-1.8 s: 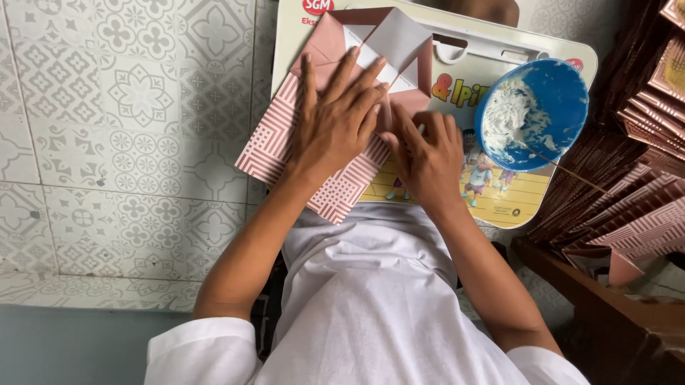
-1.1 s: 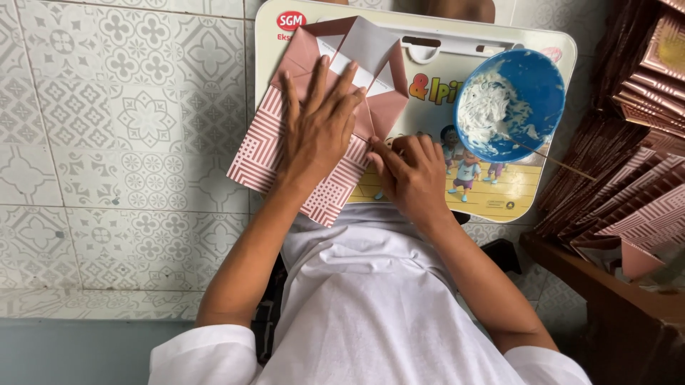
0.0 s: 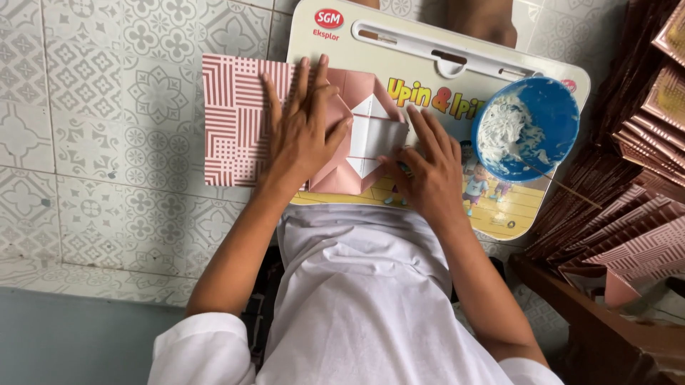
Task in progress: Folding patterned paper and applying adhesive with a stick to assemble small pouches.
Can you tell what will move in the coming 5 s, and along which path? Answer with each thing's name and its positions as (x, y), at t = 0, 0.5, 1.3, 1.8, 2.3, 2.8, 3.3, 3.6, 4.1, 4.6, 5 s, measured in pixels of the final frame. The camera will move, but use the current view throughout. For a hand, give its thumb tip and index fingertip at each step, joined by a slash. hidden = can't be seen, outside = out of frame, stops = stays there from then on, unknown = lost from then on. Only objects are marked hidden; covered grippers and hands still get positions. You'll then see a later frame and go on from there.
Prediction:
pink patterned paper pouch: (303, 128) (336, 137) (340, 140) (340, 140) (351, 143) (349, 143) (341, 139) (340, 138) (347, 134) (350, 135) (352, 137)
left hand: (351, 118)/(336, 88) (392, 166)/(410, 117) (398, 160)/(397, 110) (397, 164)/(395, 105) (396, 133)/(397, 119) (401, 122)/(391, 125) (395, 118)/(388, 118) (396, 117)/(387, 120) (393, 117)/(381, 106) (381, 140)/(385, 102) (377, 184)/(383, 156)
right hand: (381, 154)/(399, 154) (404, 165)/(411, 149) (393, 164)/(401, 120) (372, 178)/(394, 125) (379, 183)/(401, 142) (392, 186)/(411, 165) (378, 183)/(400, 150) (391, 195)/(401, 181) (358, 211)/(354, 190) (392, 187)/(388, 176) (393, 191)/(389, 180)

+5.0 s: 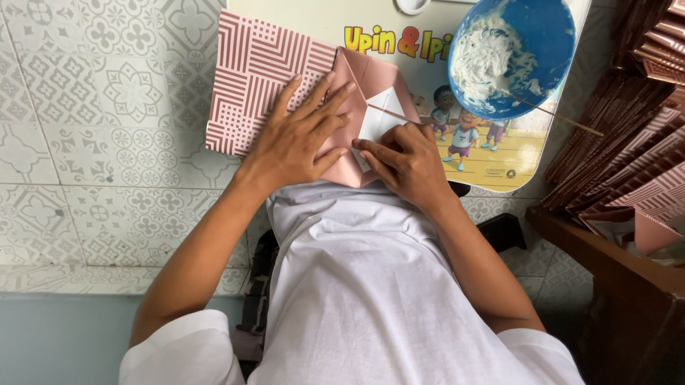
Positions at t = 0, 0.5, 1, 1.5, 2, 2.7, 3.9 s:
pink patterned paper pouch: (310, 101) (309, 102) (307, 114) (304, 113) (303, 111) (300, 87) (298, 97)
thin wooden glue stick: (560, 117) (560, 117) (560, 117) (560, 117) (560, 117) (554, 114) (434, 166)
left hand: (348, 149)/(349, 116) (356, 135)/(342, 121) (350, 107)/(335, 113) (347, 103)/(334, 109) (351, 76)/(349, 62) (403, 83)/(386, 53) (398, 76)/(382, 42)
right hand: (364, 153)/(359, 142) (368, 152)/(369, 147) (348, 175)/(362, 152) (339, 175)/(343, 136) (365, 159)/(369, 147) (525, 102)/(555, 89) (440, 167)/(437, 158)

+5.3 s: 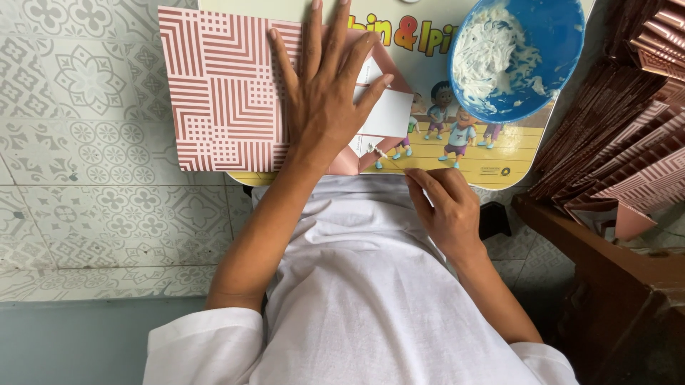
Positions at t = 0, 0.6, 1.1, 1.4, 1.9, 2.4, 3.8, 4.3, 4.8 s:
thin wooden glue stick: (407, 171) (405, 177) (414, 168) (403, 180) (410, 172) (423, 169) (418, 167) (415, 168) (407, 173)
right hand: (411, 178)/(411, 169) (407, 183)/(405, 175) (420, 174)/(418, 165) (407, 184)/(405, 175) (415, 179)/(415, 169) (430, 174)/(429, 167) (423, 172)/(422, 166) (420, 171)/(420, 165) (413, 177)/(413, 171)

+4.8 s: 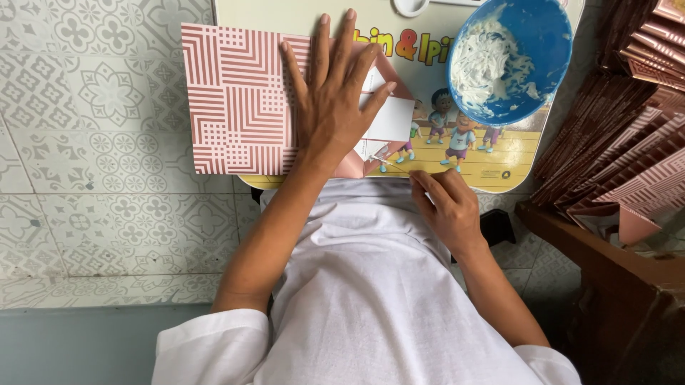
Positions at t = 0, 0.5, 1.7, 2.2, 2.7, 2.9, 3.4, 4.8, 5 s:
thin wooden glue stick: (410, 174) (424, 170) (416, 180) (411, 179) (406, 181) (411, 179) (411, 179) (410, 180) (405, 186)
right hand: (416, 178)/(415, 172) (430, 175)/(429, 167) (420, 182)/(420, 180) (416, 182)/(412, 179) (413, 185)/(410, 181) (418, 180)/(415, 179) (418, 181)/(415, 178) (416, 183)/(414, 179) (410, 189)/(407, 184)

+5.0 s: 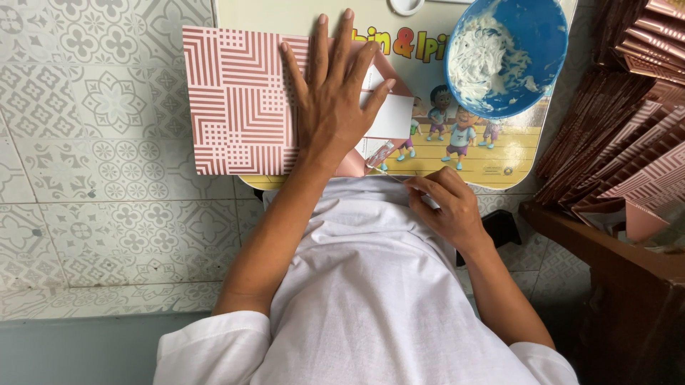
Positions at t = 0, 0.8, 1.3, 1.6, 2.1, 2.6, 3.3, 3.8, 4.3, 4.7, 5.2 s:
thin wooden glue stick: (406, 183) (411, 180) (406, 185) (403, 188) (404, 187) (423, 172) stops
right hand: (411, 187)/(408, 181) (418, 181)/(415, 180) (413, 185)/(409, 184) (409, 191)/(408, 185) (410, 188)/(409, 184) (432, 172)/(426, 171) stops

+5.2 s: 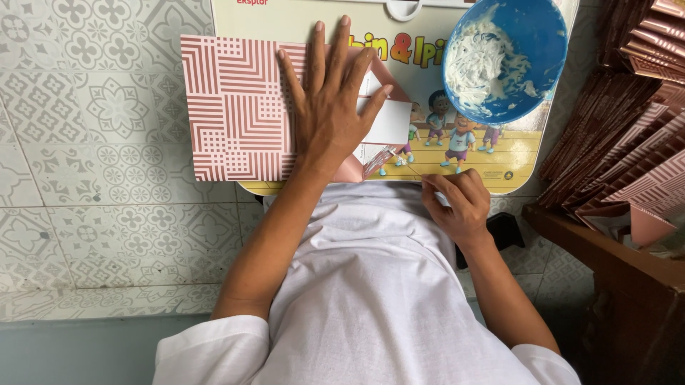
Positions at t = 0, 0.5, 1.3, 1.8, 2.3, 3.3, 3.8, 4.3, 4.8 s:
thin wooden glue stick: (422, 179) (425, 172) (423, 179) (409, 189) (400, 191) (410, 189) (416, 183) (417, 181) (427, 174)
right hand: (429, 175)/(427, 175) (433, 171)/(429, 171) (432, 177)/(429, 178) (414, 189)/(412, 186) (407, 194)/(406, 191) (420, 188)/(416, 187) (426, 183)/(421, 182) (424, 179)/(422, 180) (433, 174)/(431, 174)

